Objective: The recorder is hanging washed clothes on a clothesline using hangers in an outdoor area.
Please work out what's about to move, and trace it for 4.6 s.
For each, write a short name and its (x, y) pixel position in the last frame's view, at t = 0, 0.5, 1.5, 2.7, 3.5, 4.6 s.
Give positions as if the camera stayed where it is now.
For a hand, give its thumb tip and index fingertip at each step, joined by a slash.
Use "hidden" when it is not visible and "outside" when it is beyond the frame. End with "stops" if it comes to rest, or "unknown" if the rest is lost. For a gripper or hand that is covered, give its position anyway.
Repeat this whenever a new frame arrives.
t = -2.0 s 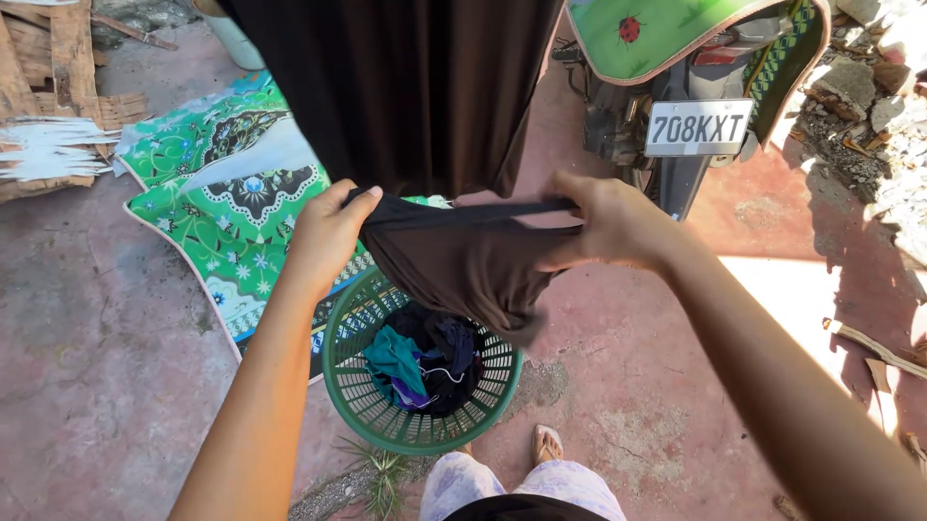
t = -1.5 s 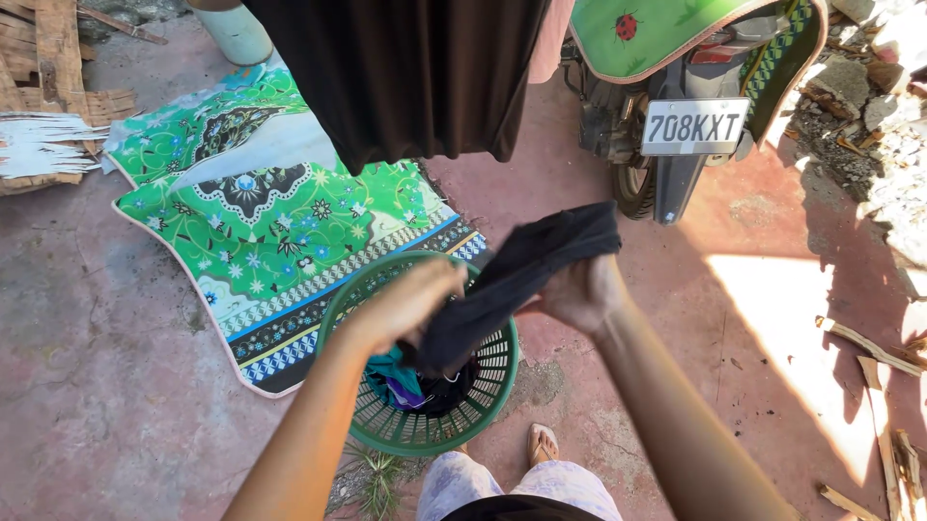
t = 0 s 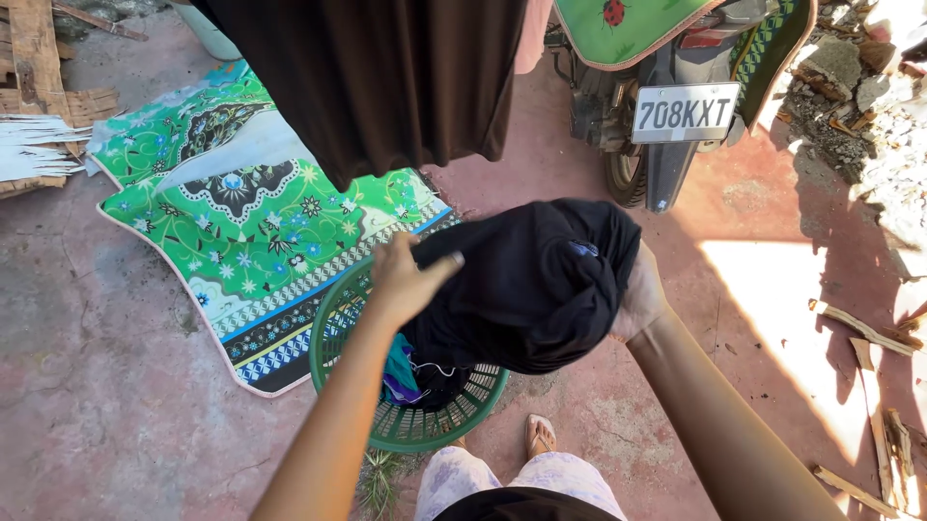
black tank top: (524, 287) (546, 274) (568, 254) (479, 280) (447, 287) (532, 317)
left hand: (455, 252)/(430, 239) (467, 211)/(480, 239) (502, 200)/(514, 179) (427, 199)/(419, 213) (323, 233)/(309, 219) (369, 236)/(368, 257)
right hand: (618, 219)/(564, 227) (623, 223)/(588, 244) (609, 248)/(636, 234) (587, 306)/(599, 276) (617, 292)/(609, 292) (687, 292)/(703, 292)

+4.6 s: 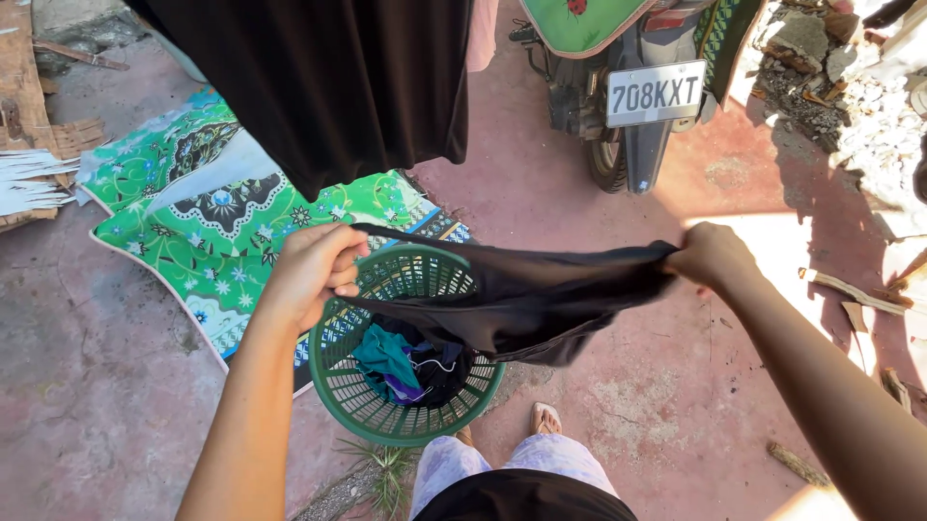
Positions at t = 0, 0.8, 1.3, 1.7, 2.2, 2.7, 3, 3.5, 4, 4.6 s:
black tank top: (521, 301) (542, 259) (646, 173) (771, 94) outside outside outside outside outside outside
left hand: (357, 233)/(357, 253) (461, 141)/(471, 130) (508, 39)/(495, 14) outside outside outside outside outside outside outside
right hand: (670, 267)/(685, 267) (650, 237)/(663, 233) (831, 69)/(808, 92) outside outside outside outside outside outside outside

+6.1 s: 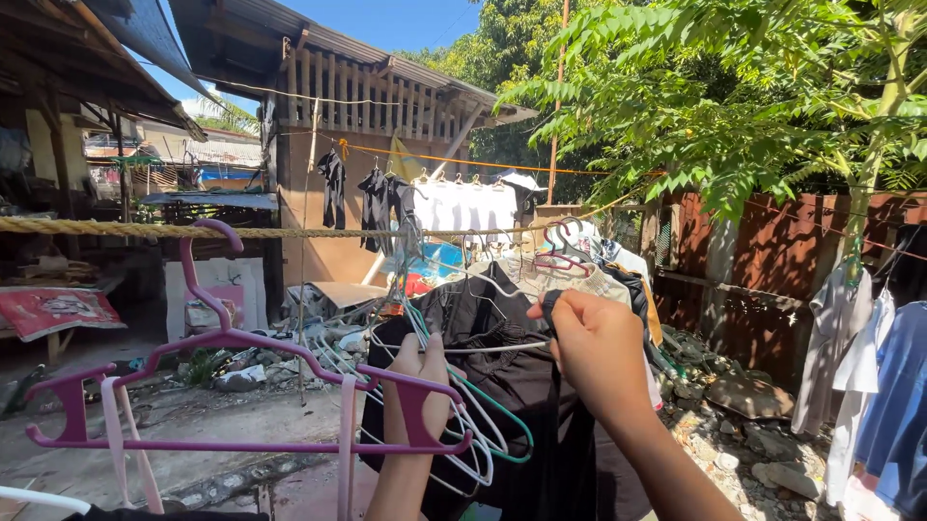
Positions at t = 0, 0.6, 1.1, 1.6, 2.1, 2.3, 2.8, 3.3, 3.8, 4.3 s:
black tank top: (572, 449) (593, 438) (586, 412) (591, 382) (590, 418) (599, 415) (610, 426) (617, 432) (595, 445) (619, 418)
bunch of wire hangers: (435, 398) (472, 365) (493, 358) (465, 361) (488, 357) (488, 379) (465, 345) (492, 350) (478, 336) (489, 357)
white wire hanger: (485, 311) (511, 323) (517, 299) (505, 280) (500, 309) (496, 306) (510, 334) (531, 342) (523, 339) (513, 334)
left hand: (435, 333)/(443, 356) (470, 321)/(453, 334) (467, 319)/(464, 331) (445, 331)/(436, 333) (464, 317)/(457, 320) (464, 343)/(453, 342) (436, 304)/(409, 303) (456, 286)/(427, 278) (530, 251)/(514, 235) (439, 252)/(432, 237)
right hand: (554, 301)/(531, 319) (588, 348)/(564, 356) (574, 314)/(555, 315) (560, 267)/(555, 276) (563, 328)/(560, 338) (560, 323)/(560, 344) (596, 338)/(567, 339) (604, 348)/(579, 357) (582, 359)/(567, 366) (625, 286)/(576, 322)

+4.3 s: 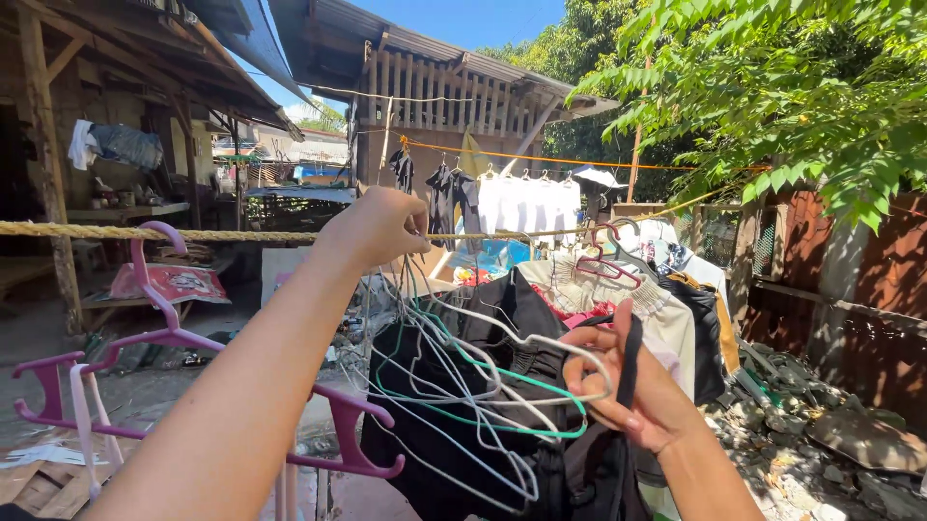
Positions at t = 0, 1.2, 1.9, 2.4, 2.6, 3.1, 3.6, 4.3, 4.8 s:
black tank top: (608, 478) (531, 436) (527, 412) (536, 456) (578, 474) outside outside hidden hidden
bunch of wire hangers: (456, 379) (459, 379) (444, 373) (448, 386) (445, 394) (446, 380) (406, 403) stops
white wire hanger: (485, 355) (546, 338) (527, 327) (551, 368) (559, 381) (642, 433) outside outside hidden
left hand: (423, 251)/(416, 234) (401, 236)/(413, 246) (419, 220)/(423, 228) (427, 225)/(433, 231) (430, 219)/(435, 226) (435, 231)/(440, 226) (767, 434)/(746, 372) outside unknown
right hand: (634, 304)/(564, 347) (495, 286)/(479, 308) (480, 279)/(473, 303) (509, 315)/(497, 334) (548, 323)/(528, 342) (697, 372)/(651, 368) outside/(920, 487) unknown

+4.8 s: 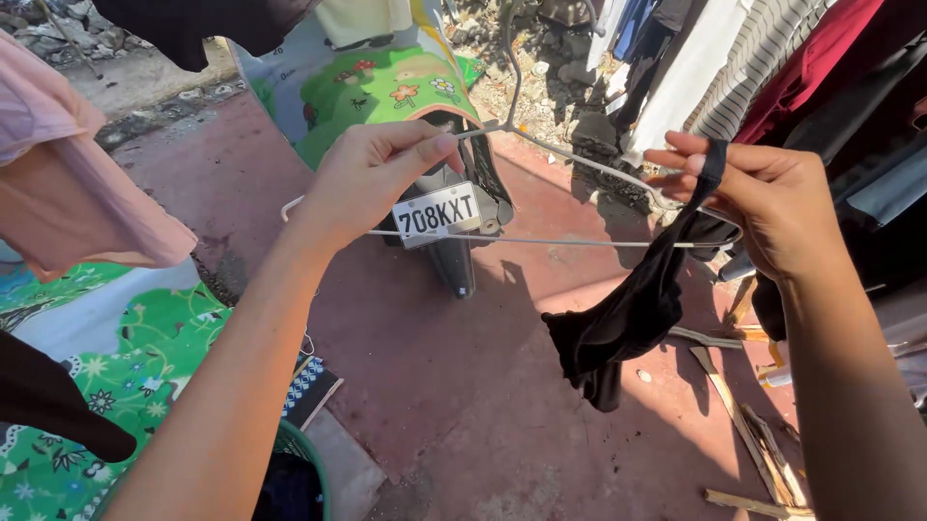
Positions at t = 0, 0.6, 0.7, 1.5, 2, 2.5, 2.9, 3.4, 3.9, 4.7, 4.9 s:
black tank top: (620, 330) (436, 389) (435, 393) (532, 383) (493, 401) (492, 406) (466, 395) (316, 435) outside outside outside
white wire hanger: (507, 188) (392, 232) (379, 227) (579, 242) (544, 295) (558, 344) (525, 322) (312, 309) outside outside outside
left hand: (449, 145)/(455, 170) (328, 248)/(264, 212) (324, 281)/(284, 270) (454, 376)/(442, 372) (416, 379)/(404, 375) (348, 342)/(358, 347) (367, 283)/(372, 247) (149, 323)/(168, 321) outside outside outside
right hand: (703, 158)/(680, 139) (541, 246)/(524, 264) (533, 251)/(519, 270) (717, 309)/(693, 313) (677, 333)/(658, 338) (705, 357)/(687, 354) (671, 337)/(658, 336) (480, 299)/(476, 298) (151, 264)/(174, 268) outside outside

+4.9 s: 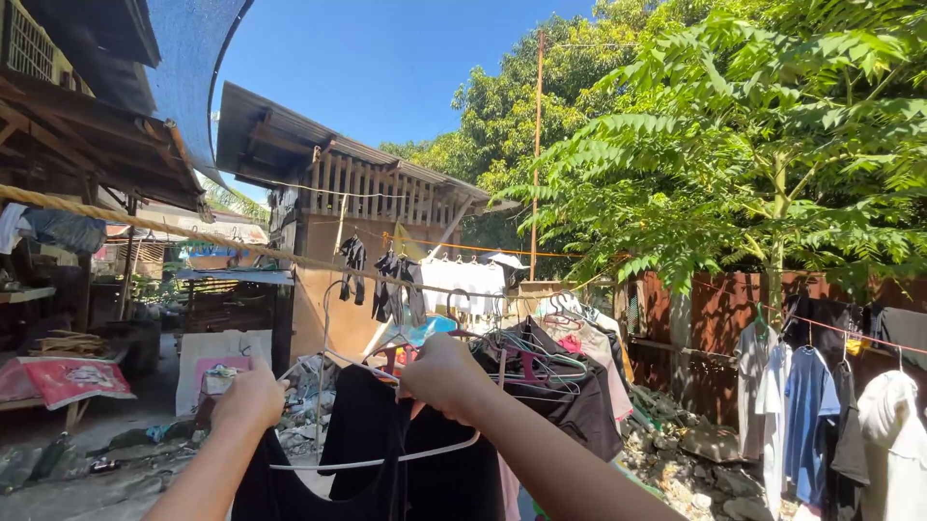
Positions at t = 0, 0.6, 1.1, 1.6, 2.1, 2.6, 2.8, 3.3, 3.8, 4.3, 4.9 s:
black tank top: (322, 489) (339, 506) outside outside outside hidden hidden hidden hidden hidden hidden
white wire hanger: (340, 412) (345, 419) (345, 412) (433, 465) hidden hidden hidden hidden hidden hidden hidden
left hand: (286, 378)/(258, 367) (315, 358)/(294, 349) (343, 414)/(309, 382) outside outside outside outside outside outside outside outside
right hand: (403, 387)/(416, 391) (423, 419)/(417, 421) (428, 410)/(434, 419) (664, 519)/outside outside outside outside outside outside outside outside

